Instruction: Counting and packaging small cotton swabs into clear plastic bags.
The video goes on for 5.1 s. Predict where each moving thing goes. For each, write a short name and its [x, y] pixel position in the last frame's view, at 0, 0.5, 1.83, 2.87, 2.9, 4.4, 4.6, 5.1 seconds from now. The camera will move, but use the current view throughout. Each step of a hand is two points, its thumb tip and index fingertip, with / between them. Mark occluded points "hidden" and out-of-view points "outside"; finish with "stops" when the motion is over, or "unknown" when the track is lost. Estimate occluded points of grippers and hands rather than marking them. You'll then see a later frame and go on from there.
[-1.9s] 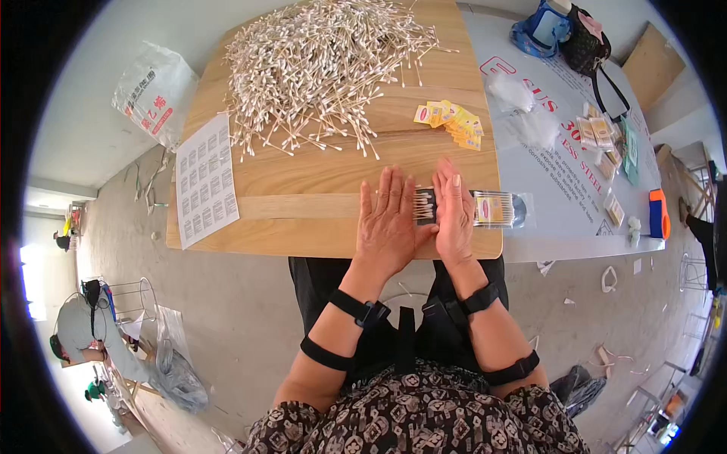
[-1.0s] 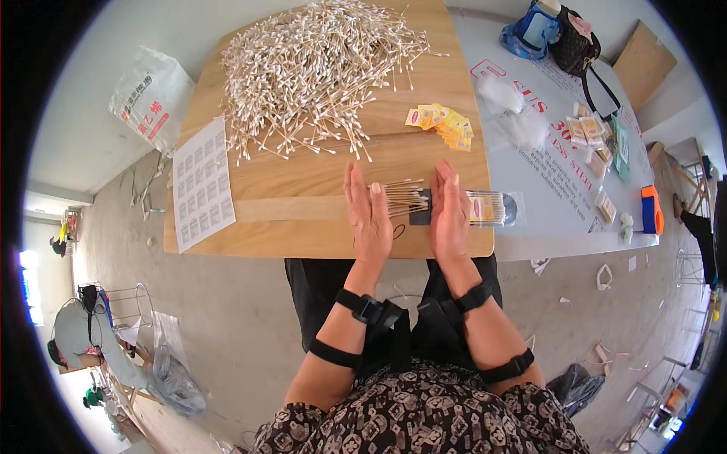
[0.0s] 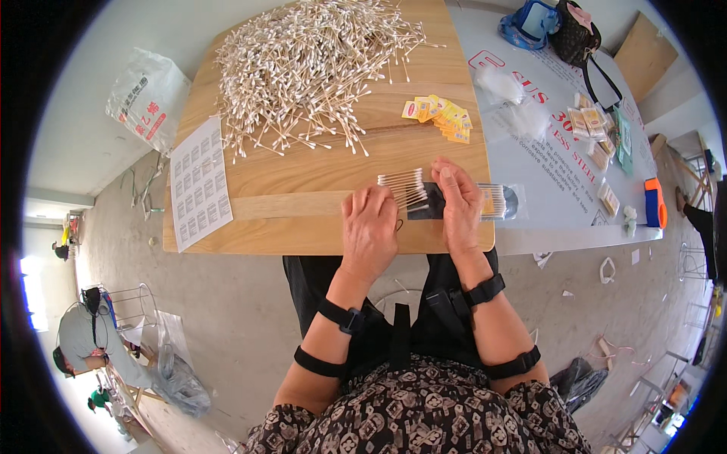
bunch of cotton swabs: [403, 191] [416, 196] [420, 196] [420, 197] [420, 197] hidden [449, 198] [461, 200]
left hand: [392, 215]/[392, 209] [430, 226]/[413, 179] [425, 230]/[410, 179] [432, 232]/[409, 178] [433, 232]/[410, 178] unknown
right hand: [444, 170]/[438, 161] [459, 163]/[443, 147] [437, 210]/[432, 187] [430, 214]/[427, 181] [430, 217]/[428, 182] [478, 212]/[488, 177] unknown

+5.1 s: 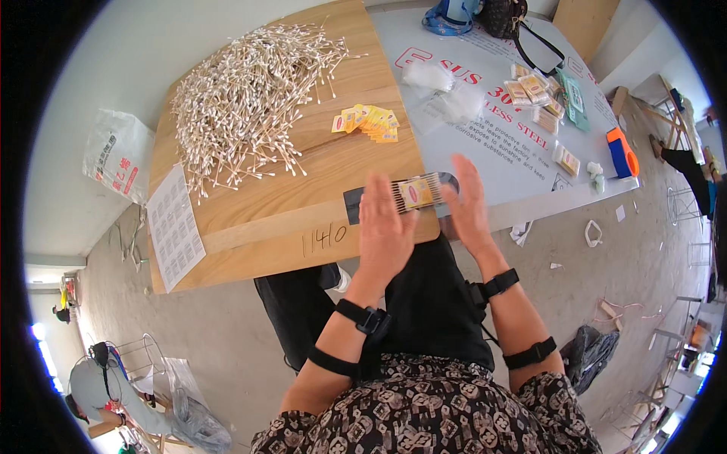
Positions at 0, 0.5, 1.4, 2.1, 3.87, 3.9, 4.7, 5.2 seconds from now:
bunch of cotton swabs: hidden hidden hidden [295, 175] [296, 181] [297, 180] [322, 185] [338, 183]
left hand: [416, 214]/[388, 179] [382, 178]/[373, 162] [315, 172]/[295, 151] [284, 210]/[270, 189] [297, 228]/[284, 208] [293, 232]/[280, 212] [317, 205]/[298, 176] [318, 234]/[299, 205]
right hand: [438, 187]/[449, 160] [441, 168]/[430, 171] [430, 177]/[437, 157] [321, 175]/[324, 161] [346, 187]/[333, 170] [342, 190]/[329, 174] [343, 183]/[340, 180] [358, 178]/[359, 177]

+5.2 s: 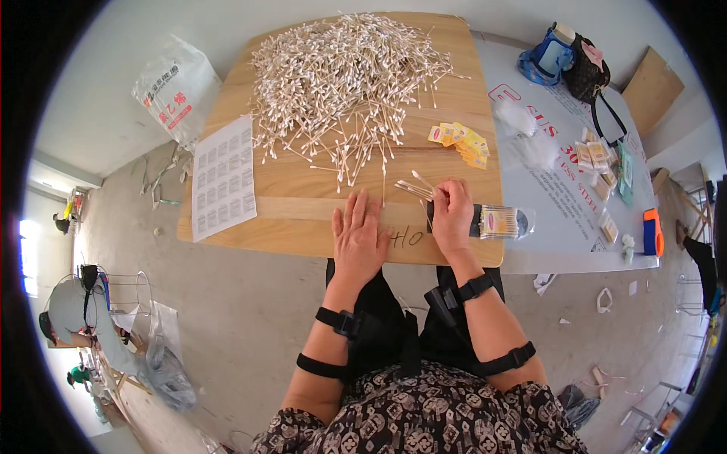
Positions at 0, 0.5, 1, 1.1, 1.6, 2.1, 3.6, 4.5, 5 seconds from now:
bunch of cotton swabs: [419, 190] [416, 192] [414, 193] [415, 193] [414, 195] [415, 193] [423, 214] [425, 224] [422, 228]
right hand: [439, 191]/[441, 191] [433, 199]/[437, 200] [428, 204]/[431, 204] [428, 205]/[431, 205] [428, 206]/[431, 206] [432, 199]/[436, 200] [442, 224]/[448, 221] [449, 234]/[453, 232] [428, 219]/[431, 218]

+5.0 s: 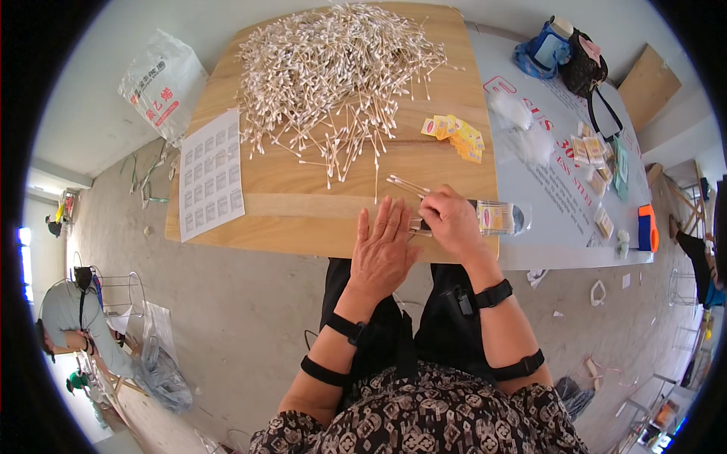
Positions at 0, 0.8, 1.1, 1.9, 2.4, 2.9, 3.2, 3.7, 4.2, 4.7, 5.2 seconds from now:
bunch of cotton swabs: [416, 224] [416, 221] [415, 218] [398, 219] [397, 217] [396, 213] [396, 213] [396, 213] [402, 208] [396, 210] [404, 206]
left hand: [416, 249]/[407, 208] [419, 250]/[409, 208] [418, 246]/[407, 206] [374, 159]/[368, 158] [367, 184]/[360, 182] [361, 162]/[354, 154] [356, 145]/[348, 143] [331, 159]/[329, 162] [381, 178]/[382, 165] [363, 218]/[376, 213] [403, 224]/[398, 197]
right hand: [422, 214]/[425, 214] [426, 192]/[426, 186] [417, 190]/[417, 186] [414, 203]/[418, 198] [414, 204]/[417, 198] [385, 146]/[404, 136] [396, 145]/[406, 142] [412, 170]/[419, 170] [415, 181]/[417, 173] [413, 234]/[415, 225] [427, 205]/[432, 198]

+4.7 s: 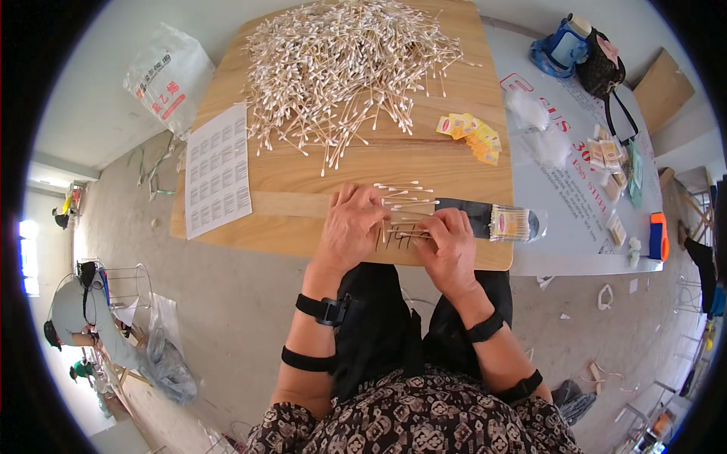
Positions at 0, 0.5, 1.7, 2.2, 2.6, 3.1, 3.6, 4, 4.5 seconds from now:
bunch of cotton swabs: [407, 212] [416, 208] [425, 210] [440, 212] [438, 207] [438, 206] [444, 208] stops
left hand: [373, 220]/[387, 216] [414, 226]/[409, 198] [382, 179]/[388, 162] [435, 235]/[427, 190] [438, 234]/[426, 188] [426, 185]/[406, 161] [444, 234]/[432, 188] unknown
right hand: [424, 238]/[427, 229] [439, 208]/[445, 200] [476, 179]/[462, 165] [449, 231]/[451, 193] [447, 218]/[453, 183] [480, 180]/[470, 166] [455, 220]/[452, 192] [455, 224]/[452, 199] [497, 225]/[511, 195]

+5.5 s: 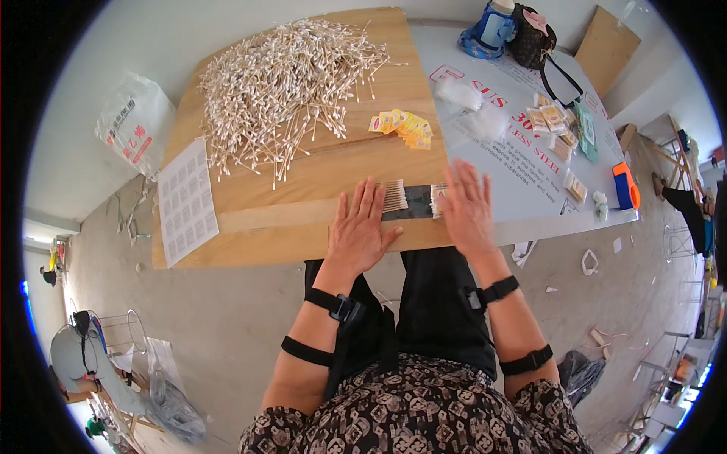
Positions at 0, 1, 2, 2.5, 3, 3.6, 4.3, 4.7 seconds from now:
bunch of cotton swabs: [391, 196] [424, 199] hidden hidden hidden hidden hidden hidden
few loose cotton swabs: hidden hidden [280, 159] [344, 188] [354, 197] [354, 203] [364, 211] [354, 208]
left hand: [397, 226]/[378, 185] [419, 197]/[395, 171] [297, 169]/[276, 150] [344, 213]/[335, 186] [309, 196]/[305, 174] [301, 203]/[288, 183] [313, 189]/[311, 187] [314, 196]/[307, 186]
right hand: [434, 202]/[442, 170] [491, 187]/[496, 180] [493, 195]/[502, 185] [363, 188]/[368, 170] [376, 183]/[377, 179] [360, 191]/[371, 166] [373, 205]/[375, 200] [371, 208]/[372, 203]

